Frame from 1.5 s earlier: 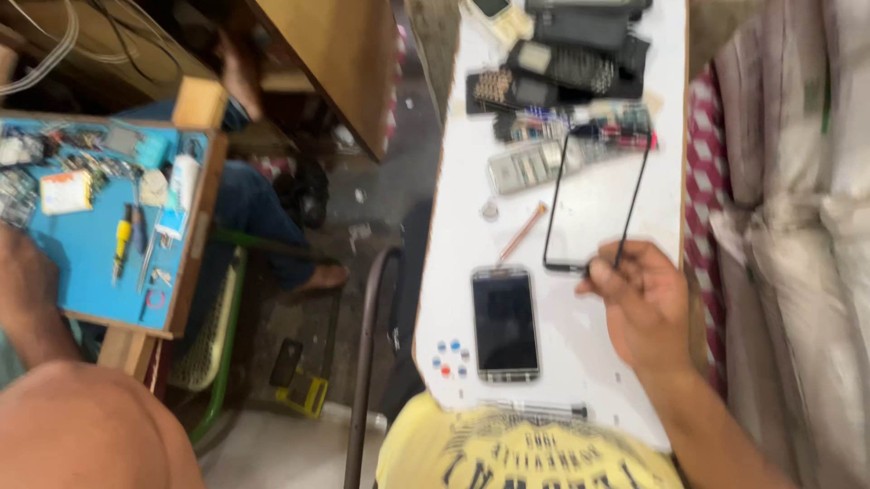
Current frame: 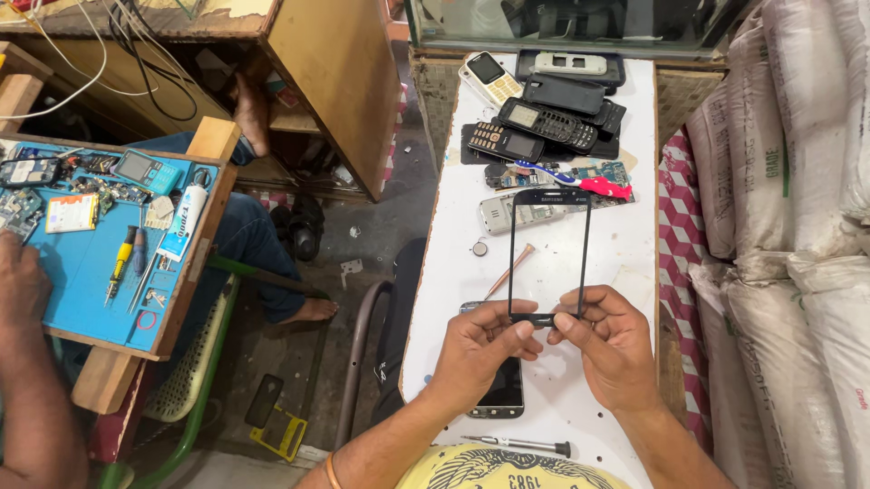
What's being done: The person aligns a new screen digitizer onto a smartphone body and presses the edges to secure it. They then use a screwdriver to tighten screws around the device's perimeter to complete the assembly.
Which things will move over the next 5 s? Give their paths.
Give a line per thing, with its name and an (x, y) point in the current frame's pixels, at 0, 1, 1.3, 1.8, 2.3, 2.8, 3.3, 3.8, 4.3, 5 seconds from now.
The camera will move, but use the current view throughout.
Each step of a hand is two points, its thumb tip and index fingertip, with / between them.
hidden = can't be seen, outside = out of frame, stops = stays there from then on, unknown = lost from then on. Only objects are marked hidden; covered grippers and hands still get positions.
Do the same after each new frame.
black-framed glass digitizer: (549, 255) (550, 258) (544, 257) (546, 257) (545, 258) (544, 257) (542, 254) (539, 256) (525, 259) (518, 255)
left hand: (526, 329)/(534, 312) (519, 323)/(519, 295) (517, 321)/(517, 294) (518, 324)/(518, 298) (520, 327)/(522, 302) (519, 328)/(510, 279) (517, 326)/(515, 293) (517, 326)/(512, 298) (514, 327)/(506, 306) (514, 323)/(507, 304)
right hand: (565, 322)/(566, 304) (560, 325)/(559, 308) (562, 325)/(560, 304) (562, 326)/(562, 302) (561, 326)/(560, 302) (564, 324)/(562, 299) (561, 323)/(552, 305) (550, 337)/(544, 315) (538, 337)/(539, 312) (541, 329)/(537, 315)

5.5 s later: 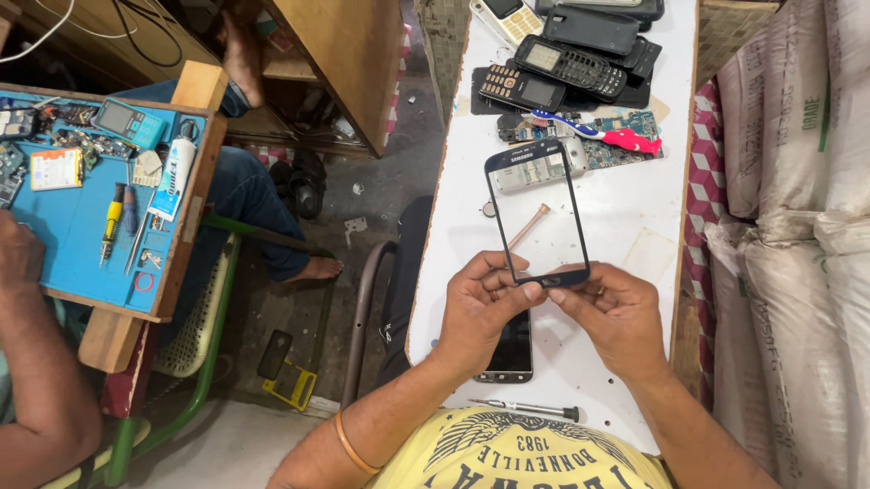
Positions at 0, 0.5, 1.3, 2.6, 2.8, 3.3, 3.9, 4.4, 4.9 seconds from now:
black-framed glass digitizer: (538, 215) (531, 220) (527, 222) (555, 217) (557, 219) (573, 226) (563, 227) (569, 226) (577, 231)
small oval home button: (553, 280) (546, 284) (547, 286) (543, 282) (543, 284) stops
left hand: (532, 290)/(524, 268) (529, 291)/(520, 278) (529, 294)/(521, 281) (522, 286)/(507, 244) (525, 286)/(509, 242) (522, 285)/(507, 243) (518, 284)/(496, 251) (512, 277)/(499, 240) (512, 277)/(506, 243)

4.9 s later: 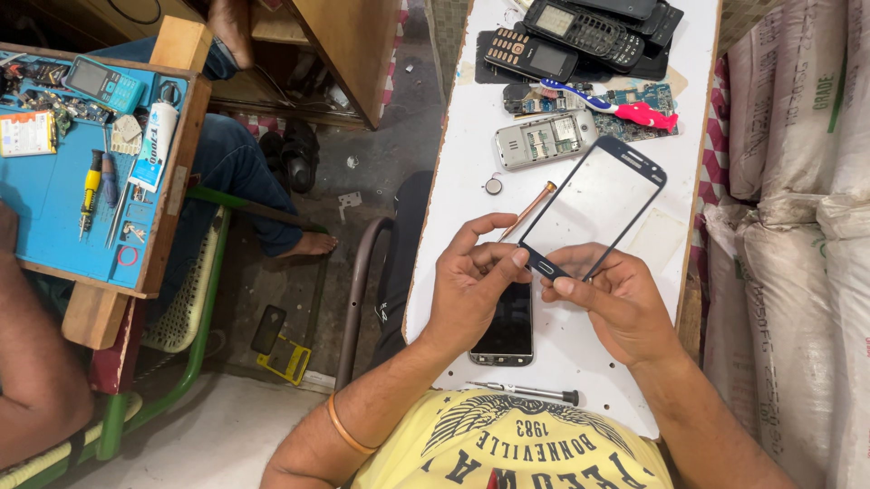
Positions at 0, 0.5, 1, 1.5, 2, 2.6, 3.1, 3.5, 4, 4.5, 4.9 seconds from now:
black-framed glass digitizer: (591, 211) (586, 247) (618, 217) (603, 207) (605, 209) (600, 213) (593, 210) (596, 208) (596, 206) stops
left hand: (521, 258)/(515, 222) (540, 277)/(535, 223) (530, 264)/(538, 240) (532, 269)/(533, 232) (525, 262)/(526, 227) (527, 263)/(526, 230) (522, 258)/(523, 230) (524, 263)/(525, 234) stops
right hand: (565, 286)/(555, 263) (558, 278)/(562, 256) (562, 281)/(559, 263) (567, 281)/(560, 259) (563, 282)/(559, 261) (559, 288)/(556, 266) (560, 290)/(555, 259) (560, 287)/(556, 256) (562, 287)/(560, 255) (562, 284)/(561, 251) (563, 282)/(564, 248)

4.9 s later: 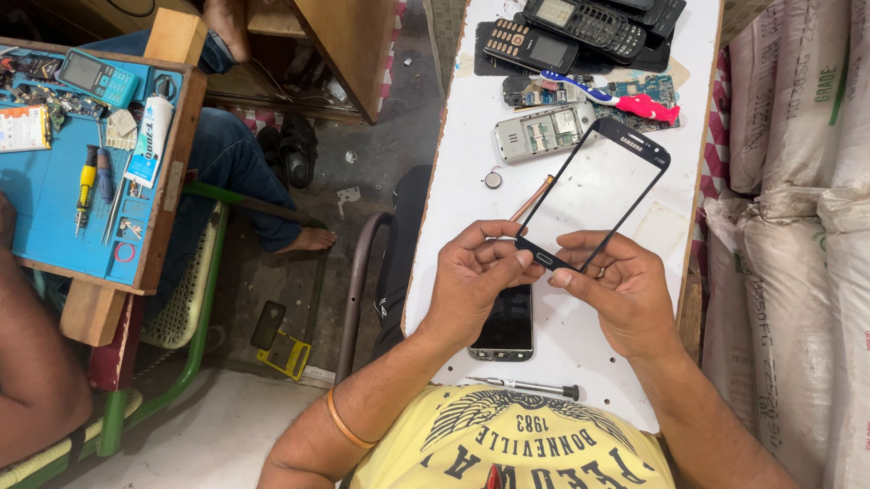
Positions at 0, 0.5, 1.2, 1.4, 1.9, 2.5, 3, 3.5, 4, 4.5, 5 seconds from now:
black-framed glass digitizer: (591, 196) (590, 194) (556, 195) (556, 196) (558, 200) (559, 202) (569, 208) (576, 228) (518, 375) (509, 340) (518, 325)
small oval home button: (544, 258) (545, 259) (549, 264) (551, 267) (547, 270) (545, 272) (551, 281) (549, 283) (543, 294) (541, 278) (555, 273)
left hand: (524, 257)/(523, 233) (524, 260)/(520, 226) (526, 272)/(511, 231) (526, 275)/(511, 235) (528, 266)/(518, 231) (530, 268)/(517, 229) (530, 273)/(519, 229) (529, 285)/(525, 245) (510, 290)/(522, 298) (526, 279)/(519, 281) (514, 254)/(531, 232)
right hand: (561, 278)/(562, 243) (566, 278)/(564, 243) (581, 261)/(570, 240) (581, 263)/(570, 242) (567, 276)/(570, 245) (561, 283)/(568, 246) (573, 291)/(579, 250) (567, 292)/(583, 257) (559, 304)/(574, 288) (587, 285)/(559, 267) (577, 279)/(574, 257)

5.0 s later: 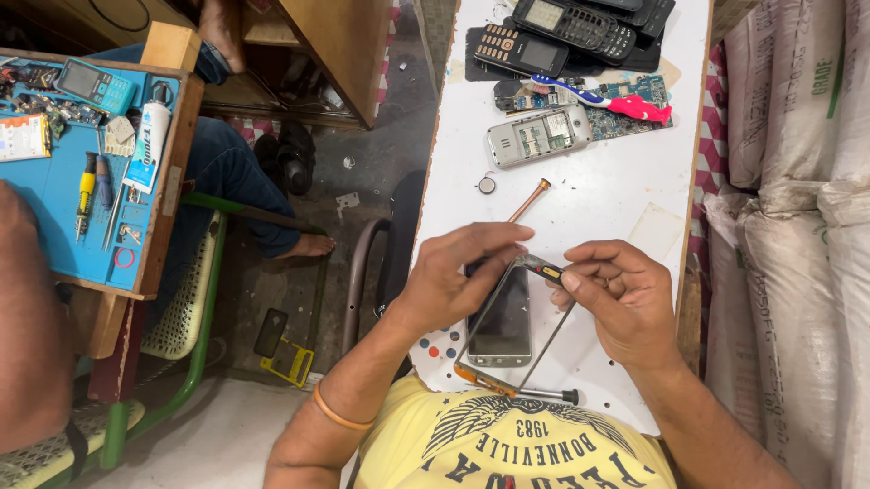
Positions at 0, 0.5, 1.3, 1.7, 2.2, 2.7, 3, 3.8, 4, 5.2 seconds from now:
black-framed glass digitizer: (515, 326) (505, 320) (513, 315) (506, 312) (518, 321) (533, 329) (540, 328) (527, 324) (536, 333) (500, 327)
small oval home button: (551, 273) (543, 274) (548, 269) (546, 272) (551, 269) (554, 272) (554, 269) (545, 274) (549, 274) (525, 287)
left hand: (508, 255)/(525, 233) (529, 270)/(538, 254) (496, 233)/(511, 237) (534, 268)/(536, 264) (500, 235)/(519, 237) (508, 280)/(538, 254) (518, 270)/(535, 238) (534, 276)/(539, 268) (538, 281)/(540, 273) (512, 273)/(524, 272)
right hand: (574, 279)/(570, 257) (564, 281)/(566, 262) (570, 275)/(572, 257) (565, 279)/(563, 263) (570, 274)/(568, 261) (576, 272)/(572, 260) (571, 271)/(572, 259) (561, 280)/(561, 264) (558, 281)/(561, 265) (537, 297)/(538, 280)

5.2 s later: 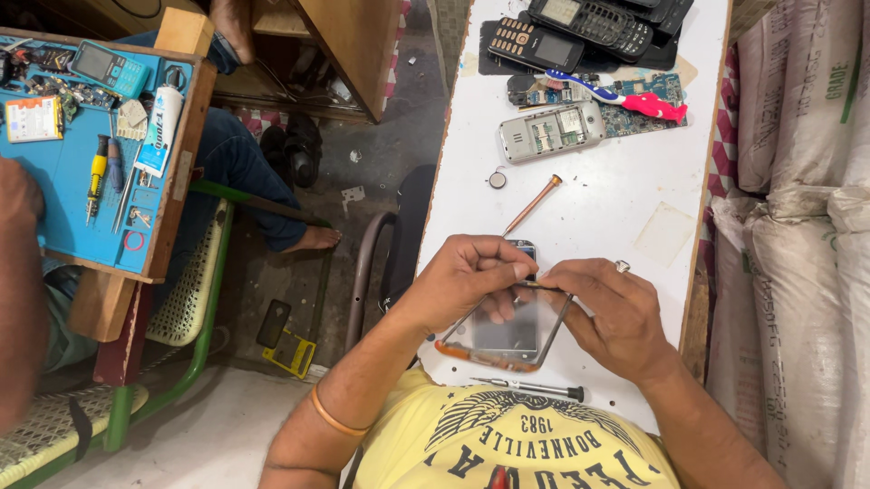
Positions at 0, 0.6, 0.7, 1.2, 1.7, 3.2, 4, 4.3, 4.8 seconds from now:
black-framed glass digitizer: (506, 323) (592, 205) (598, 223) (571, 248) (535, 268) (535, 257) (584, 240) stops
smartphone body with black display: (507, 306) (507, 306) (507, 306) (508, 302) (518, 271) (490, 269) (468, 254) (471, 257) (472, 267)
small oval home button: (531, 284) (573, 278) hidden hidden hidden hidden (542, 332) (538, 335) (523, 322)
left hand: (519, 269)/(530, 269) (506, 279)/(482, 227) (513, 297)/(481, 231) (503, 286)/(475, 258) (473, 222)/(489, 214) (472, 221)/(487, 204) (440, 209)/(455, 197) (442, 208)/(458, 197) (452, 214)/(470, 202)
right hand: (544, 294)/(545, 277) (594, 280)/(581, 275) (594, 298)/(581, 291) (587, 316)/(575, 316) (563, 333)/(558, 330) (584, 304)/(569, 304) (580, 328)/(582, 305) (551, 349)/(547, 331) (536, 328)/(535, 327)

